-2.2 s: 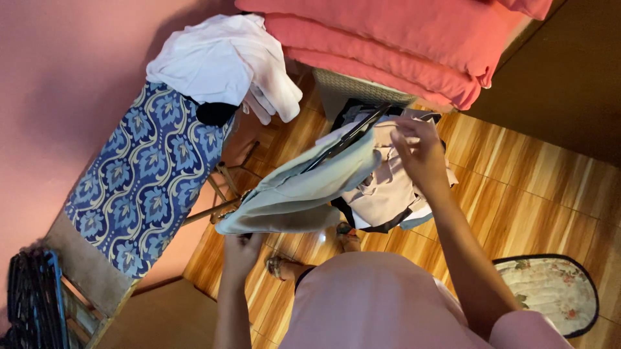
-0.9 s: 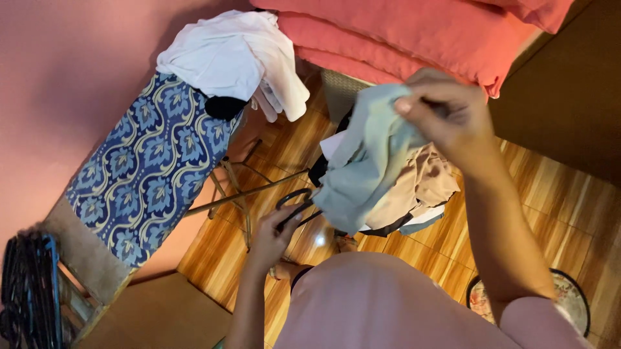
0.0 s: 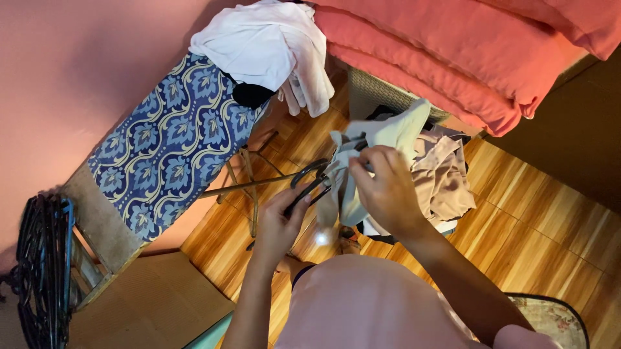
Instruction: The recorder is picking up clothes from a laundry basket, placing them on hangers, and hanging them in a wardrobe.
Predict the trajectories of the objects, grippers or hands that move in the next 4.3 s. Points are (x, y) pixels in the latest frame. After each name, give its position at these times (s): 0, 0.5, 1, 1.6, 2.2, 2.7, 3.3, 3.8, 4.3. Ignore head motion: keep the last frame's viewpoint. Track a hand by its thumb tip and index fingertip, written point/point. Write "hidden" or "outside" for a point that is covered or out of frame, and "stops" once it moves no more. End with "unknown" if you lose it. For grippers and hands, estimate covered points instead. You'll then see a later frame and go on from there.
pale blue-green top: (374, 155) (368, 162) (354, 160) (350, 196) (319, 191) (328, 184) (312, 204) (282, 277) outside
black plastic hanger: (310, 186) (322, 184) (315, 194) (322, 181) (317, 148) (304, 156) (256, 191) (265, 252) outside
left hand: (309, 198)/(310, 183) (316, 196)/(312, 186) (319, 197)/(319, 184) (314, 203)/(314, 195) (234, 199)/(235, 207) (235, 199)/(235, 175) (221, 246)/(214, 230) (231, 311)/(218, 302) outside
right hand: (355, 172)/(350, 159) (342, 192)/(342, 183) (333, 189)/(344, 176) (358, 172)/(357, 152) (384, 156)/(389, 142) (397, 142)/(396, 132) (370, 122)/(369, 121) (288, 250)/(276, 225) outside

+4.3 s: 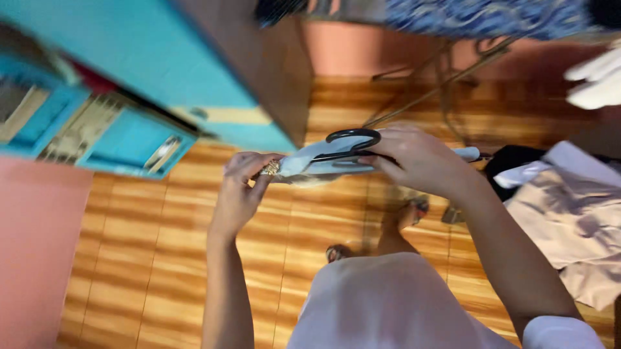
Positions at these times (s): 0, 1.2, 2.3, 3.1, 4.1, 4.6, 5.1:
pale blue-green top: (325, 163) (178, 173) (85, 113) (124, 47) (161, 73) (171, 57) (171, 57)
black plastic hanger: (349, 150) (90, 166) (5, 73) hidden hidden hidden hidden
left hand: (270, 176)/(278, 157) (105, 242)/(108, 231) outside/(7, 153) (45, 18)/(49, 16) outside (139, 119)/(148, 109) (178, 224)/(195, 223)
right hand: (365, 163)/(358, 155) (121, 133)/(110, 114) (61, 56)/(54, 29) (70, 23)/outside (87, 22)/(82, 4) (147, 147)/(153, 138) (194, 235)/(201, 234)

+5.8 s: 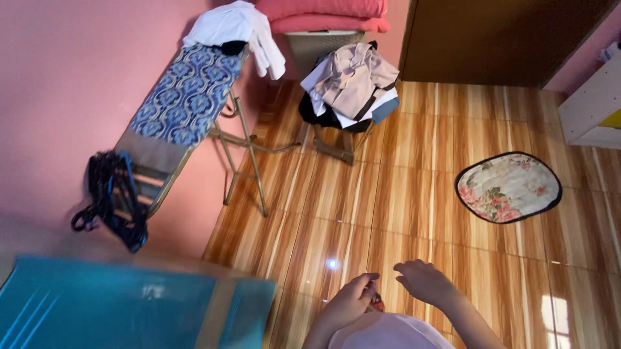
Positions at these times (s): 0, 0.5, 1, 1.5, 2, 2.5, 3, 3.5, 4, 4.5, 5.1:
beige garment with black trim: (354, 80) (354, 80) (354, 80) (354, 80) (408, 81) (481, 79) (455, 45) (350, 67) (287, 101) (287, 103) (307, 91)
left hand: (375, 288)/(378, 279) (364, 210)/(367, 206) (348, 111)/(350, 111) (360, 86)/(363, 83) (418, 29)/(424, 31) (419, 4)/(425, 7) outside (297, 42)/(297, 38) (251, 32)/(258, 35) (247, 24)/(252, 16) (280, 79)/(280, 85)
right hand: (397, 279)/(396, 271) (373, 197)/(375, 200) (397, 137)/(405, 137) (401, 91)/(412, 94) (429, 55)/(422, 67) (420, 39)/(416, 49) (392, 32)/(390, 37) (323, 9)/(320, 9) (293, 29)/(288, 26) (282, 56)/(299, 61) (294, 19)/(289, 33)

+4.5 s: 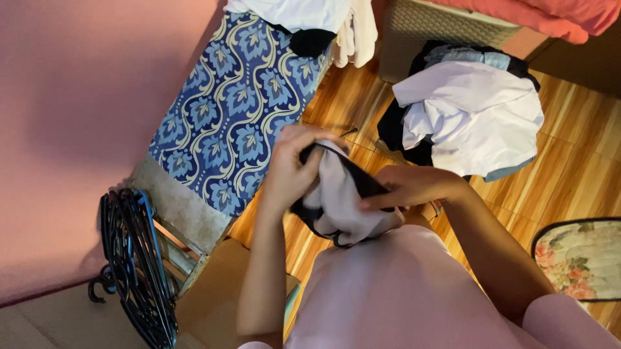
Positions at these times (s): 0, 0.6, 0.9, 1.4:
beige garment with black trim: (344, 199) (374, 160) (327, 156) (312, 150)
left hand: (323, 156)/(338, 144) (348, 201)/(343, 180) (217, 200)/(217, 192) (250, 177)/(240, 165)
right hand: (368, 213)/(391, 211) (408, 138)/(386, 129) (440, 91)/(411, 91) (359, 126)/(354, 129)

